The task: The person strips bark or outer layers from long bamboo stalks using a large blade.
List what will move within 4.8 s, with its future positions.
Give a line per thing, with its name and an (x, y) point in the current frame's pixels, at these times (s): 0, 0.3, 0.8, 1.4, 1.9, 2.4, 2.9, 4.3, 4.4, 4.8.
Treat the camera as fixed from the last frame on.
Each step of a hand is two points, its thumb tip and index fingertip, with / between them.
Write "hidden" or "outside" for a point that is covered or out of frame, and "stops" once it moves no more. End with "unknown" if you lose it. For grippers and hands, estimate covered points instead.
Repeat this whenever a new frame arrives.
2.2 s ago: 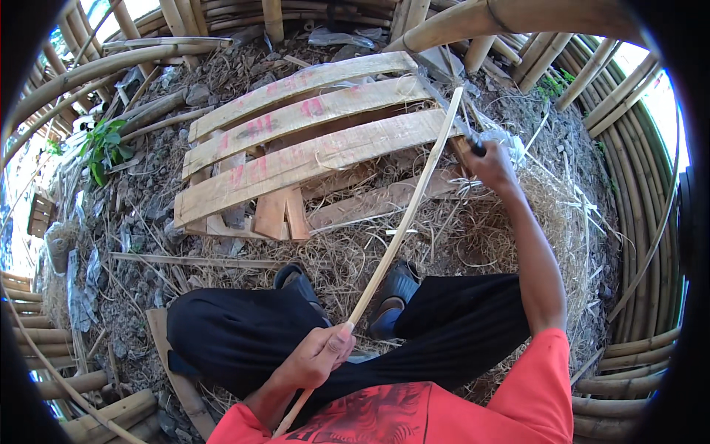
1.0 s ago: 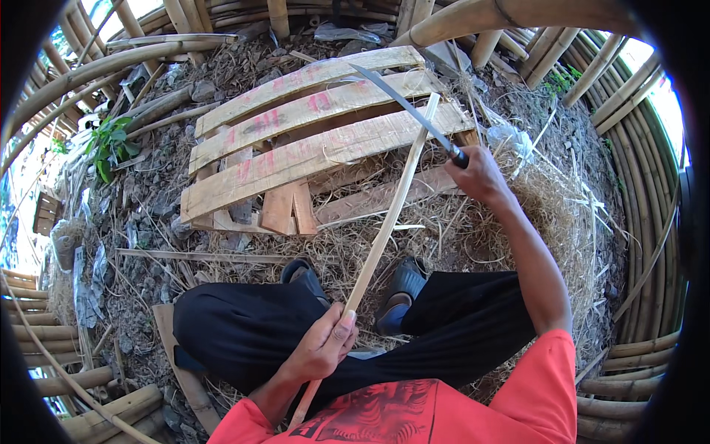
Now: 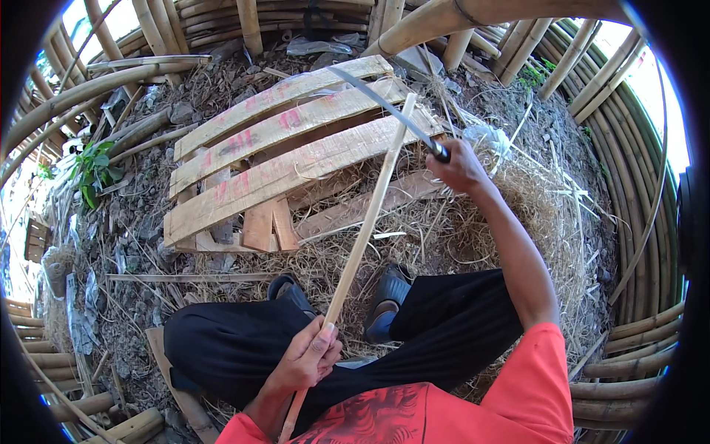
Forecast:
long pale bamboo strip: (354, 262) (358, 258) (339, 258) (337, 253) (336, 263) (351, 269) (352, 268) (362, 267) (360, 268) (354, 264)
black-handled machete: (397, 114) (449, 87) (352, 173) (314, 275) (378, 130) (403, 115) (414, 113) (440, 107) (381, 153) (384, 143)
left hand: (331, 324)/(332, 340) (335, 321)/(338, 336) (322, 316)/(325, 334) (317, 314)/(321, 334) (315, 318)/(319, 338) (336, 317)/(337, 334) (328, 320)/(329, 342) (338, 323)/(343, 336) stops
right hand: (432, 152)/(438, 159) (443, 145)/(445, 157) (410, 200)/(415, 200) (379, 255)/(385, 252) (416, 181)/(424, 187) (429, 157)/(438, 170) (431, 151)/(439, 163) (446, 158)/(455, 167) (428, 186)/(437, 187) (428, 184)/(434, 185)

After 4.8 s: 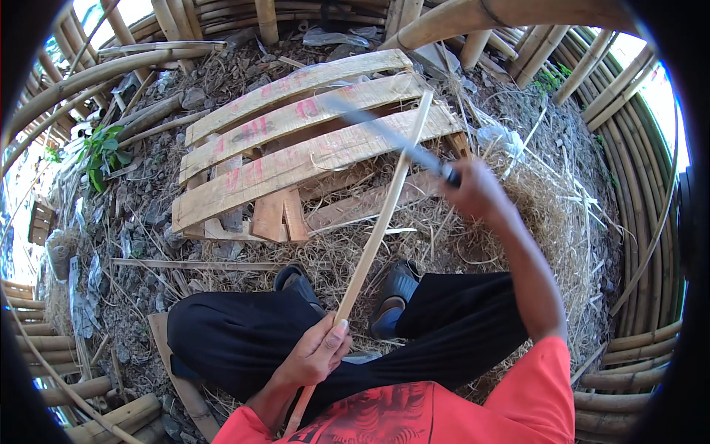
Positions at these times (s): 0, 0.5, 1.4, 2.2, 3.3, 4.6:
long pale bamboo strip: (366, 261) (370, 269) (350, 256) (356, 253) (321, 252) (329, 222)
black-handled machete: (399, 141) (417, 128) (315, 286) (389, 132) (305, 248) (301, 272)
left hand: (344, 322)/(347, 334) (348, 320)/(352, 331) (339, 309)/(340, 314) (336, 310)/(341, 307) (317, 302)/(315, 302) (305, 300)/(332, 302)
right hand: (442, 184)/(448, 186) (454, 172)/(460, 182) (383, 282)/(391, 269) (420, 175)/(421, 180) (362, 262)/(370, 261) (358, 265)/(344, 231)

